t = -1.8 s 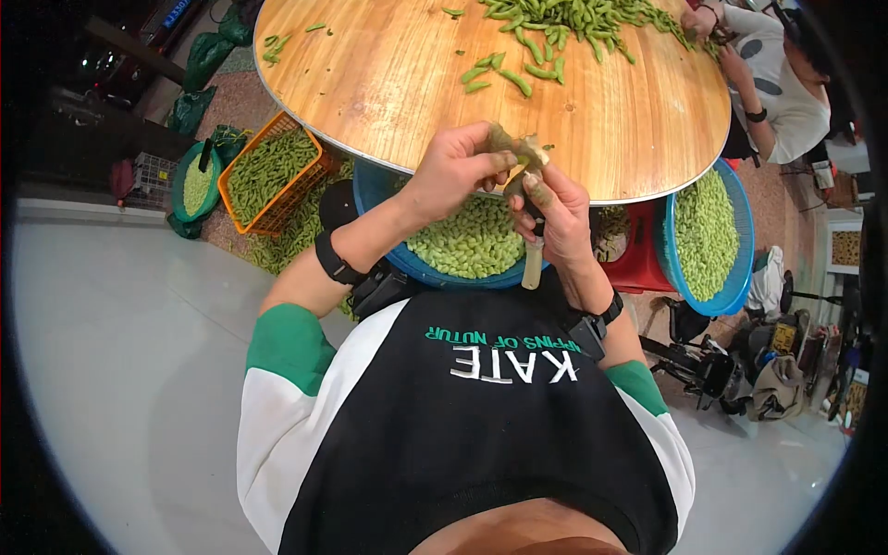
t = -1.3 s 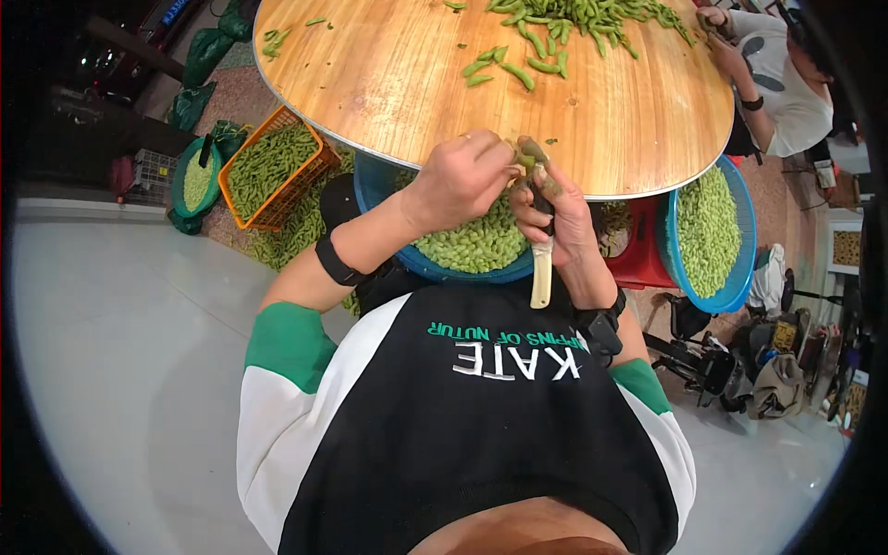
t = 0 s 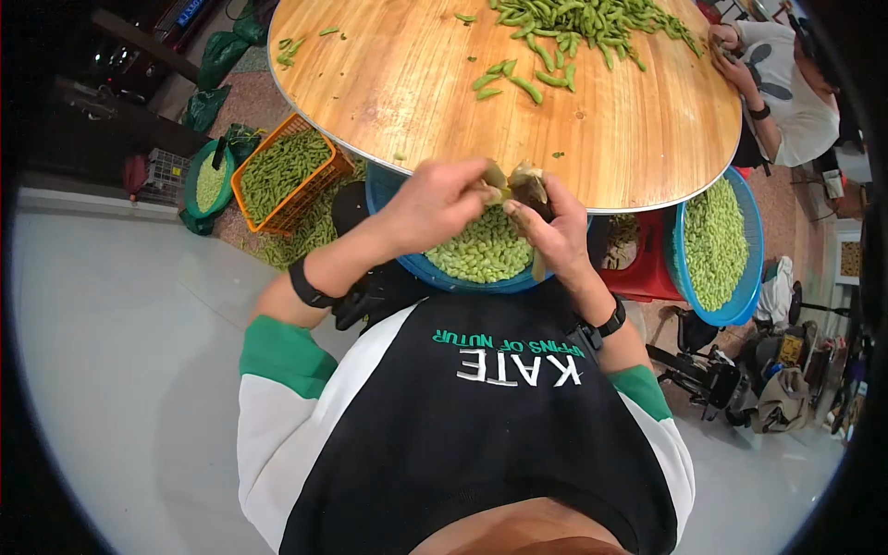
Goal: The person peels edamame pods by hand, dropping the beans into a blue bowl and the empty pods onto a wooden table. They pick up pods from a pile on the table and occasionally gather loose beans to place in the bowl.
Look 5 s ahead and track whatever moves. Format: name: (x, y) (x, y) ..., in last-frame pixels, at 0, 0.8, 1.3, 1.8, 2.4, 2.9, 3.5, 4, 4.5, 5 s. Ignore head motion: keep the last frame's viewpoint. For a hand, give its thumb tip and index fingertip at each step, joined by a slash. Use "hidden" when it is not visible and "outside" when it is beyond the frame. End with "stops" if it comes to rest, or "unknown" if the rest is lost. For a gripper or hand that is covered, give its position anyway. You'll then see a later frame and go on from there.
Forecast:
small knife with cream handle: (538, 258) (560, 269) (557, 279) (543, 261) (539, 266) (544, 260) (549, 261) (554, 262) (538, 258) (544, 261)
short green edamame pod: (488, 93) (488, 93) (508, 123) (527, 156) (523, 172) (522, 194) hidden hidden hidden hidden
green edamame pod: (484, 80) (484, 80) (484, 80) (484, 80) (484, 80) (484, 80) (484, 80) (489, 78) (526, 161) (532, 167)
left hand: (486, 196)/(487, 190) (417, 158)/(421, 154) (495, 95)/(489, 93) (511, 166)/(515, 151) (516, 182)/(515, 188) (510, 184)/(515, 192) (369, 168)/(370, 168) (484, 80)/(477, 73) (517, 163)/(510, 174) (517, 165)/(523, 169)
right hand: (510, 205)/(519, 190) (534, 227)/(529, 216) (546, 208)/(531, 189) (546, 183)/(528, 171) (543, 192)/(521, 164) (529, 211)/(515, 181) (509, 244)/(508, 225) (549, 202)/(537, 175) (540, 184)/(524, 154) (544, 189)/(526, 169)

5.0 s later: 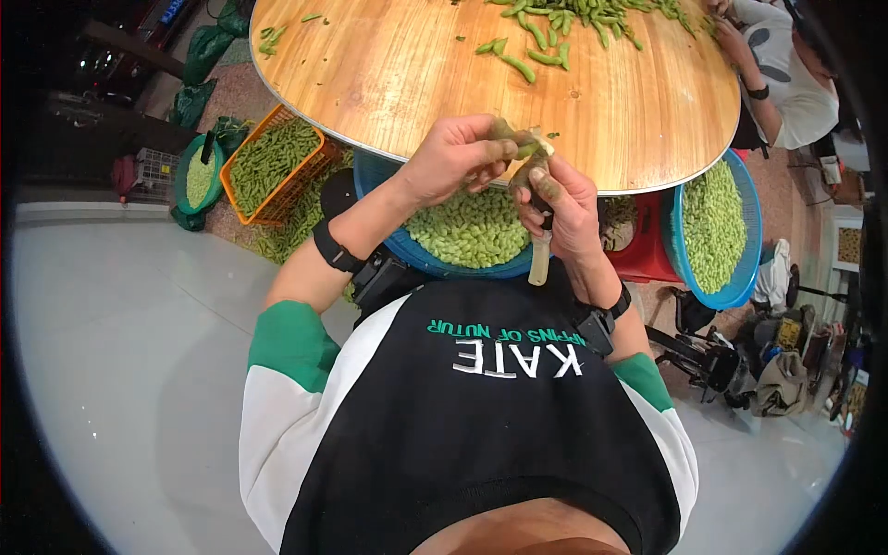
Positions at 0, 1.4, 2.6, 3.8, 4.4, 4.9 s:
green edamame pod: (526, 148) (510, 165) hidden hidden hidden hidden
small green edamame pod: (486, 47) (486, 47) (487, 44) (526, 127) (519, 147) (513, 168)
left hand: (509, 147)/(517, 151) (512, 171)/(524, 168) (481, 41)/(477, 33) (519, 130)/(521, 134) (506, 153)/(510, 163) (507, 160)/(513, 169)
right hand: (540, 172)/(519, 151) (524, 198)/(512, 167) (523, 204)/(522, 179) (541, 152)/(526, 132) (539, 171)/(517, 144) (521, 186)/(517, 152)

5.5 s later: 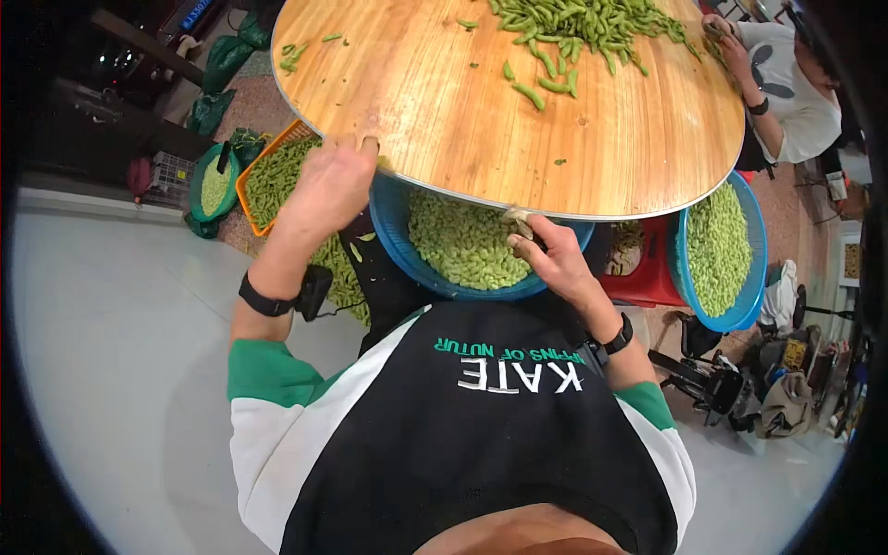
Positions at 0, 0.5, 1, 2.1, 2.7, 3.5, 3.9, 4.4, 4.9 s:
small knife with cream handle: hidden (555, 275) (546, 261) (546, 259) (554, 281) (547, 270) (550, 277) (551, 287) (554, 275)
stubby green edamame pod: (508, 69) (516, 76) (536, 162) (534, 191) hidden hidden hidden hidden hidden
long curved edamame pod: (530, 94) (530, 94) (530, 94) (530, 94) (538, 101) (547, 168) (541, 174) (532, 184) (534, 193)
left hand: (361, 166)/(368, 158) (505, 71)/(512, 65) (524, 169)/(528, 169) (527, 191)/(529, 195) (516, 99)/(528, 92) (531, 171)/(531, 181) (522, 165)/(533, 175) (514, 196)/(513, 184) (520, 197)/(518, 213)
right hand: (513, 244)/(514, 225) (549, 213)/(537, 186) (552, 186)/(534, 160) (532, 205)/(536, 182) (533, 229)/(522, 201) (558, 194)/(541, 167) (561, 194)/(546, 189) (556, 200)/(542, 194) (545, 210)/(532, 186)

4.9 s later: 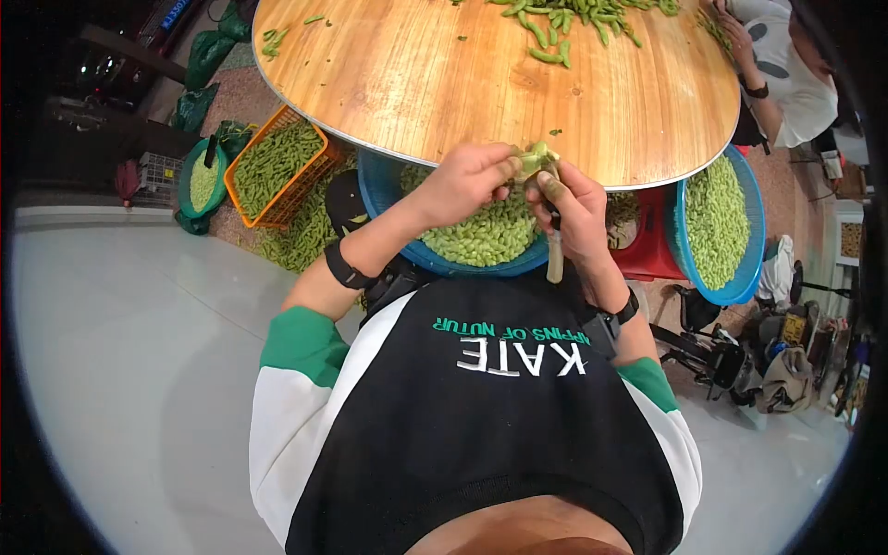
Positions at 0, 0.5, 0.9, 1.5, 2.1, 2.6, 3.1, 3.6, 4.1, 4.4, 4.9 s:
small knife with cream handle: (555, 247) hidden hidden hidden (575, 235) (558, 243) (559, 242) (567, 255) (557, 257) (553, 253) (563, 260)
long curved edamame pod: (531, 162) (532, 185) (516, 202) hidden hidden hidden hidden hidden hidden hidden hidden
plump green edamame pod: (565, 53) (565, 53) (565, 53) (565, 53) (573, 102) (550, 136) (546, 141) (551, 153) (540, 146) (530, 160) (529, 174)
left hand: (516, 168)/(516, 184) (520, 201)/(510, 199) (499, 208)/(506, 202) (412, 111)/(410, 105) (559, 108)/(557, 101) (537, 147)/(535, 147) (529, 148)/(528, 150) (530, 149)/(546, 151) (521, 161)/(517, 159) (518, 160)/(523, 168) (509, 184)/(526, 177)
right hand: (543, 180)/(528, 156) (538, 185)/(546, 167) (530, 209)/(535, 194) (509, 231)/(519, 217) (599, 152)/(581, 127) (570, 158)/(545, 133) (560, 163)/(536, 139) (575, 170)/(543, 150) (561, 165)/(538, 153) (546, 180)/(527, 172) (554, 184)/(531, 161)

